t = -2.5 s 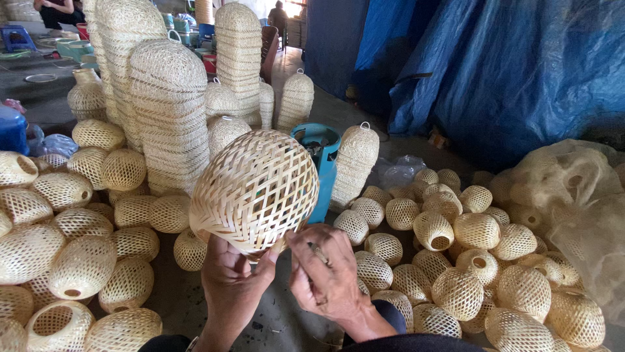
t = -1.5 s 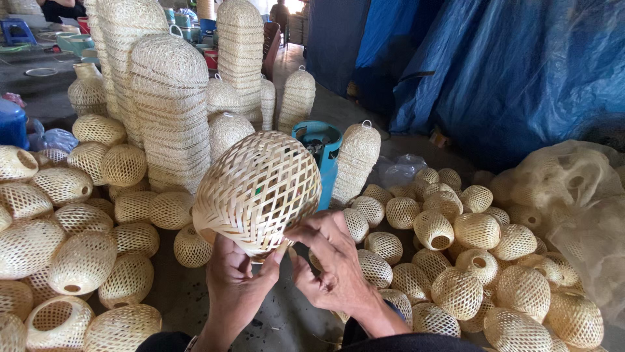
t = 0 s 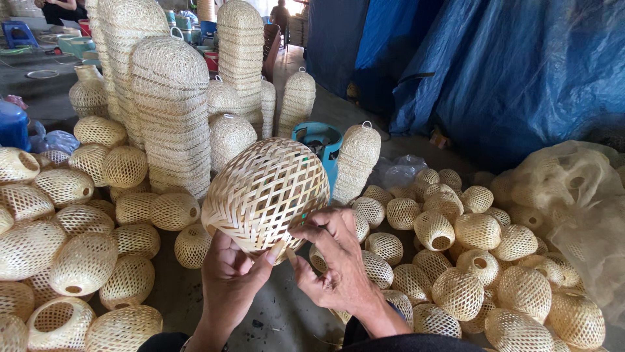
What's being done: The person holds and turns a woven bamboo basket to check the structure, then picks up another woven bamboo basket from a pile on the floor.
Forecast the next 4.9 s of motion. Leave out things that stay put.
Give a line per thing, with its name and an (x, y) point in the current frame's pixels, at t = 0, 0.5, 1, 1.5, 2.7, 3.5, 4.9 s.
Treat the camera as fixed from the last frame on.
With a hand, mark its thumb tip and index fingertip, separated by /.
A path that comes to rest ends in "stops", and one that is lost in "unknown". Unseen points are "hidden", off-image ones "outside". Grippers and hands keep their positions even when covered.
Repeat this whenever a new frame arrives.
left hand: (275, 253)/(259, 215) (270, 252)/(257, 220) (268, 255)/(261, 217) (258, 252)/(252, 203) (266, 256)/(256, 216) (276, 263)/(267, 226) (270, 260)/(267, 222)
right hand: (299, 263)/(297, 235) (301, 266)/(289, 243) (306, 261)/(296, 238) (312, 253)/(304, 232) (306, 258)/(300, 237) (308, 244)/(304, 227) (305, 248)/(300, 231)

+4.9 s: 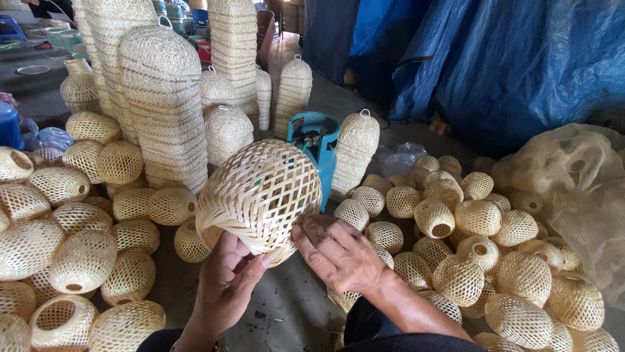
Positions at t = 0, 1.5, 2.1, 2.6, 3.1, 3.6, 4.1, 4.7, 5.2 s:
round woven bamboo basket: (259, 199) (256, 193) (256, 194) (257, 195) (245, 189) (254, 196) (259, 197) (258, 193) (255, 192)
left hand: (265, 256)/(262, 217) (262, 242)/(255, 211) (262, 241)/(254, 205) (263, 242)/(255, 210) (265, 241)/(256, 213) (264, 242)/(256, 213) (268, 247)/(260, 206) (263, 247)/(257, 206) (263, 251)/(260, 210)
right hand: (301, 242)/(295, 226) (306, 243)/(289, 218) (313, 239)/(285, 220) (310, 237)/(285, 221) (309, 240)/(288, 218) (309, 238)/(284, 220) (297, 241)/(283, 219) (290, 247)/(289, 225) (281, 258)/(287, 230)

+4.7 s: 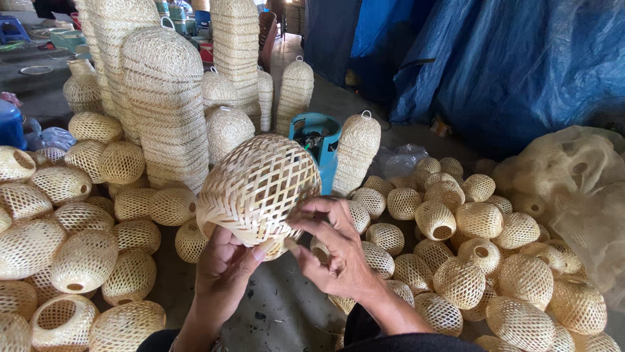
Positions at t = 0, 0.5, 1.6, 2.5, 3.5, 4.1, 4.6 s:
round woven bamboo basket: (259, 194) (256, 193) (284, 211) (293, 206) (296, 212) (291, 232) (288, 232)
left hand: (264, 248)/(258, 207) (264, 252)/(261, 210) (263, 240)/(260, 211) (272, 239)/(274, 214) (282, 234)/(279, 211) (287, 278)/(298, 254) (280, 293)/(242, 198)
right hand: (291, 248)/(290, 226) (282, 259)/(287, 231) (319, 236)/(348, 176) (326, 240)/(350, 186) (333, 238)/(347, 188) (329, 282)/(331, 190) (317, 275)/(329, 203)

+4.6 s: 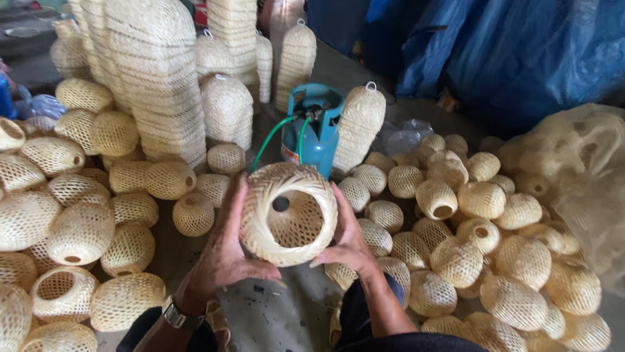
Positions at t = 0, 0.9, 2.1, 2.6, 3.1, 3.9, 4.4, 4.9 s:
round woven bamboo basket: (288, 214) (284, 211) (320, 175) (267, 174) (282, 190) (288, 186) stops
left hand: (279, 277)/(238, 179) (310, 271)/(279, 204) (273, 237)/(288, 223) (260, 242)/(269, 229) (250, 227)/(263, 205) (280, 245)/(272, 222) (278, 266)/(267, 219) (288, 263)/(265, 220)
right hand: (317, 259)/(331, 185) (337, 238)/(330, 184) (320, 221)/(352, 206) (274, 253)/(295, 212) (296, 265)/(307, 237) (285, 274)/(305, 240) (293, 279)/(300, 244) (308, 287)/(298, 255)

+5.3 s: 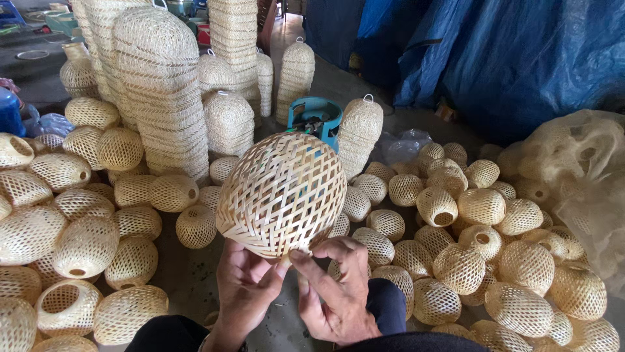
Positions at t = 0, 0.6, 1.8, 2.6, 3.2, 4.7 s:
round woven bamboo basket: (282, 195) (277, 195) (269, 197) (272, 198) (266, 198) (266, 185)
left hand: (288, 263)/(262, 222) (284, 266)/(259, 224) (283, 257)/(254, 211) (283, 253)/(261, 210) (277, 254)/(253, 209) (280, 252)/(252, 201)
right hand: (304, 280)/(295, 254) (305, 273)/(295, 252) (305, 250)/(304, 231) (305, 240)/(305, 227) (307, 259)/(301, 239) (307, 259)/(298, 239)

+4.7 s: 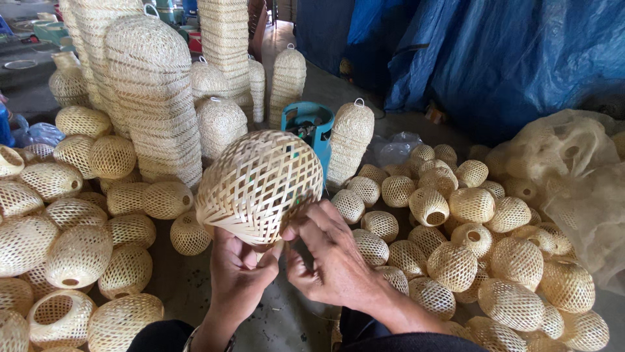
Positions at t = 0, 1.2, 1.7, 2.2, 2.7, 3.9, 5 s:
round woven bamboo basket: (260, 187) (271, 203) (289, 200) (291, 201) (297, 205) (284, 204) (282, 224)
left hand: (275, 253)/(247, 203) (246, 222)/(250, 203) (268, 235)/(268, 212) (279, 241)/(272, 214) (273, 241)/(275, 227) (300, 251)/(264, 214) (284, 255)/(234, 202)
right hand: (302, 259)/(293, 239) (304, 237)/(329, 182) (315, 224)/(349, 173) (319, 234)/(350, 180) (322, 244)/(358, 186) (335, 233)/(336, 204) (297, 260)/(319, 202)

